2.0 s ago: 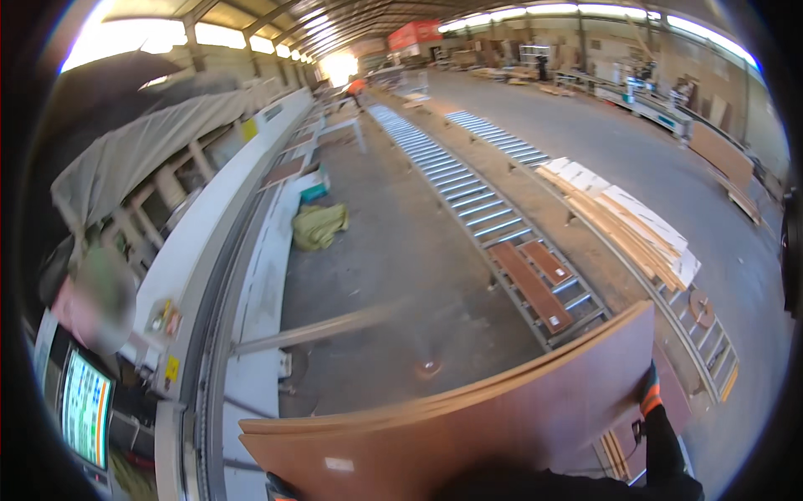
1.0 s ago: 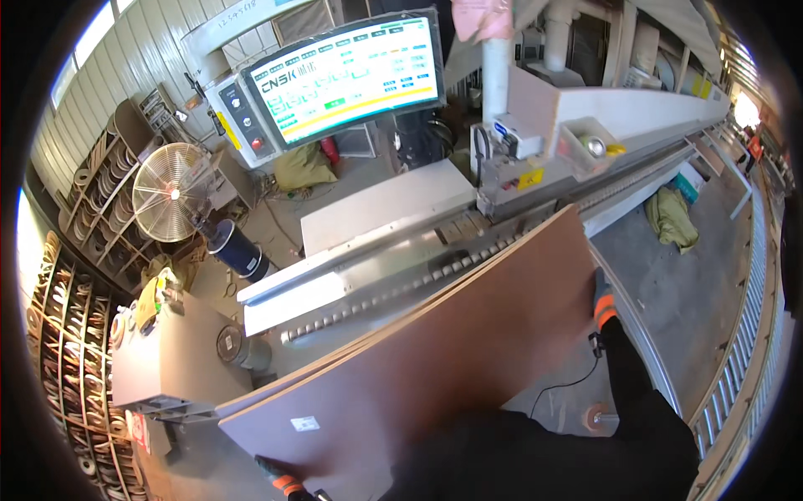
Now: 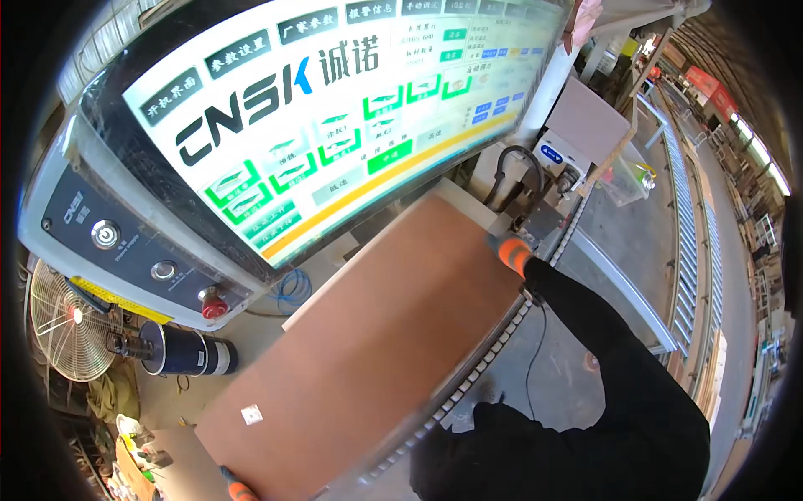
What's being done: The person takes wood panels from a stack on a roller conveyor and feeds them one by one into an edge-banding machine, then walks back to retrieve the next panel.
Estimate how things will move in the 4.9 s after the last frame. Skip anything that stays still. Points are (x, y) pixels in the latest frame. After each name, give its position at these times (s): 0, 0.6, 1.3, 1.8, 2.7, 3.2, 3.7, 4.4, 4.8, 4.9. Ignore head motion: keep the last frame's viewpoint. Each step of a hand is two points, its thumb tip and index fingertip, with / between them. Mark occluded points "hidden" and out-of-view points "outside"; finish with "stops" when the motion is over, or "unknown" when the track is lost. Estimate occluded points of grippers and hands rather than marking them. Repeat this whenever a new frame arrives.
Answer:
long brown wood panel: (364, 351) (502, 382) (599, 424) (636, 405) (550, 382) (631, 340) (709, 243) stops
long brown wood panel: hidden (321, 304) (321, 304) (321, 304) (321, 304) (321, 304) (329, 315) (424, 374) (525, 392) (571, 391)
left hand: (228, 463)/(232, 462) (247, 489)/(248, 492) (390, 425)/(375, 422) (485, 350)/(468, 339) unknown
right hand: (490, 235)/(500, 236) (522, 289)/(537, 265) (658, 380)/(651, 371) (638, 443)/(626, 439) (628, 445)/(614, 447) (631, 418)/(630, 419) (619, 411)/(617, 411) (561, 364)/(546, 366) (638, 368)/(624, 370) (661, 388)/(646, 388)

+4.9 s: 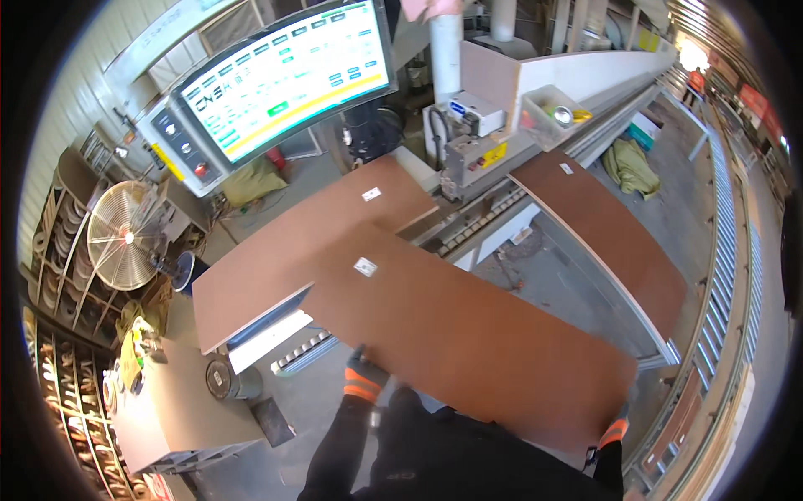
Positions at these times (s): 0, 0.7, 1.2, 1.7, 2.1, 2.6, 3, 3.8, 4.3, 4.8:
long brown wood panel: (470, 341) (517, 346) (504, 325) (552, 304) (555, 283) (551, 244) stops
long brown wood panel: (295, 247) (295, 247) (295, 247) (295, 247) (312, 248) (300, 251) (305, 268) (352, 321) (468, 340) (491, 344)
left hand: (359, 344)/(371, 339) (431, 303)/(418, 275) (421, 297)/(403, 270) (472, 269)/(456, 242) (389, 226)/(403, 227) (361, 247)/(370, 248) (344, 289)/(353, 285) (277, 370)/(292, 361) (398, 351)/(398, 337) (413, 298)/(394, 277)
right hand: (630, 395)/(613, 392) (593, 462)/(586, 467) (594, 457)/(581, 469) (629, 425)/(624, 429) (626, 408)/(626, 406) (560, 360)/(557, 361) (521, 349)/(519, 350) (508, 320)/(508, 316) (601, 442)/(597, 431) (584, 467)/(580, 462)

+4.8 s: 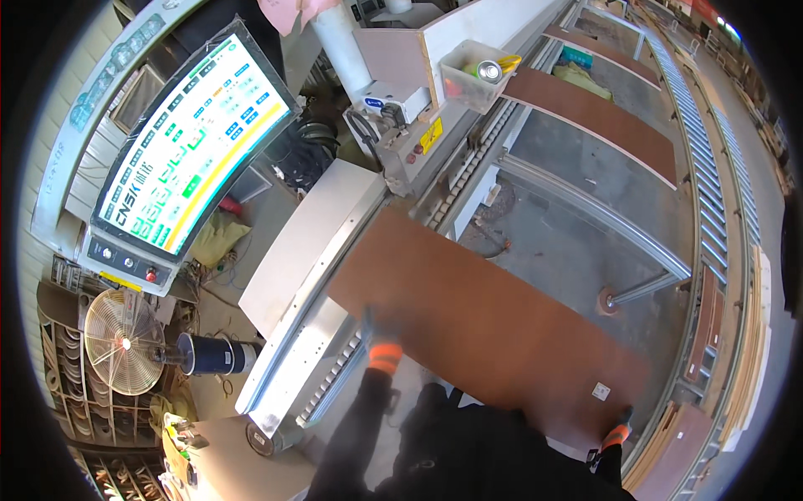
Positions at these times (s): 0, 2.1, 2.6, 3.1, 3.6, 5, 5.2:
long brown wood panel: (496, 328) (620, 67) stops
wide brown wood panel: (675, 453) (675, 453) (675, 453) (675, 453) (657, 462) stops
left hand: (401, 315)/(375, 300) (580, 362)/(579, 358) (662, 396)/(660, 392) (702, 409)/(700, 406) (690, 387)/(685, 384) (688, 392)/(689, 392) (691, 388)/(693, 388)
right hand: (627, 410)/(622, 405) (580, 500)/outside outside outside outside outside outside

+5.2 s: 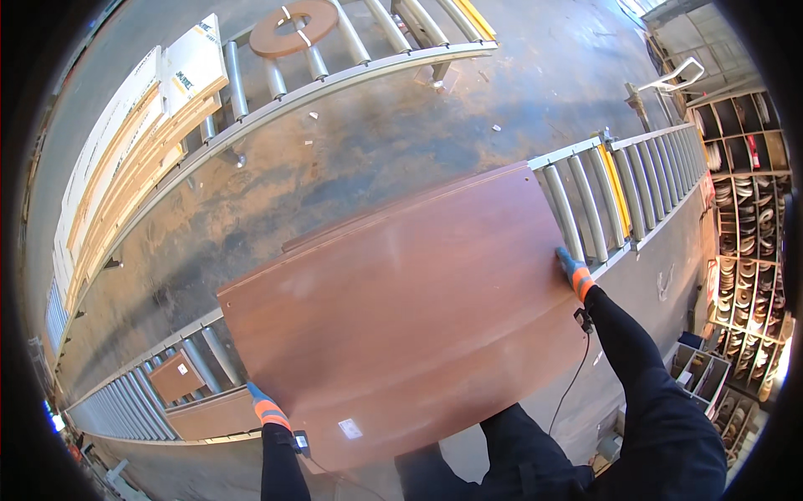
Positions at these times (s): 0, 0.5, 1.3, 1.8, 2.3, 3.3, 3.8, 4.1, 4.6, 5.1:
wide brown wood panel: (408, 319) (438, 437) outside outside outside outside outside outside outside outside
left hand: (269, 405)/(259, 387) (230, 479)/(232, 462) outside outside outside outside outside/(612, 500) outside outside outside/(620, 500)
right hand: (561, 249)/(559, 255) (665, 338)/(647, 327) (643, 336)/(604, 323) outside outside outside outside outside outside outside

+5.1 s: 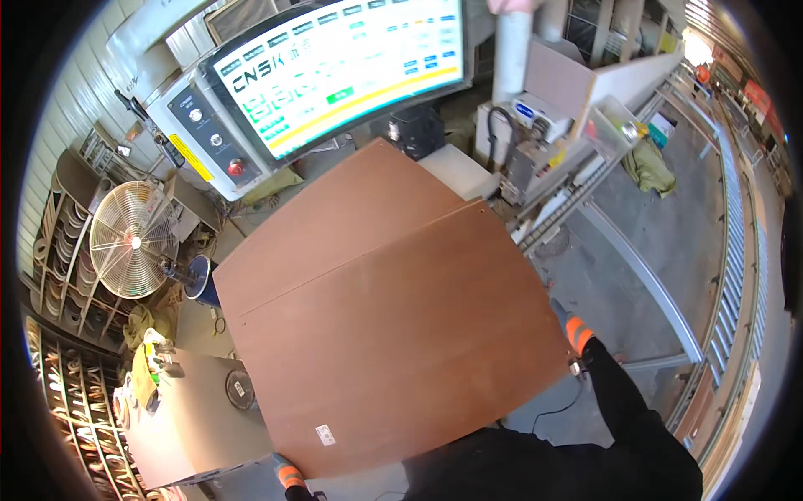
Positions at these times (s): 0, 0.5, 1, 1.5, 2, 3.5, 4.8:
wide brown wood panel: (401, 344) (505, 376) (535, 381) (521, 363) (525, 345) (663, 174) (663, 174)
wide brown wood panel: (333, 219) (333, 219) (333, 219) (333, 219) (333, 219) (335, 294) (462, 348)
left hand: (276, 448)/(284, 454) (330, 417)/(327, 418) (398, 332)/(384, 340) (433, 339)/(417, 314) (430, 311)/(414, 285) (371, 354)/(380, 352) (357, 411)/(363, 401)
right hand: (555, 301)/(560, 310) (634, 404)/(636, 396) (609, 474)/(605, 471) (580, 476)/(567, 479) (578, 464)/(565, 472) (550, 367)/(545, 360) (580, 425)/(572, 419)

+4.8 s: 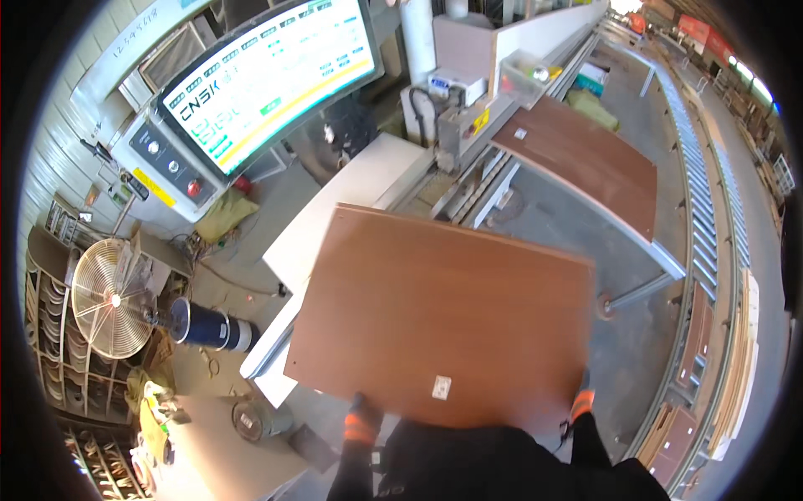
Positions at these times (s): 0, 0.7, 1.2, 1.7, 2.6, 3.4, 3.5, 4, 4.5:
wide brown wood panel: (445, 316) (483, 316) (487, 316) (502, 300) (569, 249) hidden hidden hidden hidden
bunch of small brown wood panels: (671, 448) (671, 448) (671, 448) (671, 448) (671, 448) (671, 448) (671, 448) (671, 448) (653, 473)
left hand: (359, 398)/(364, 388) (396, 308)/(376, 289) unknown
right hand: (582, 367)/(573, 364) (591, 418)/(578, 426) (595, 408)/(583, 422) (585, 406)/(593, 402) outside outside outside outside outside

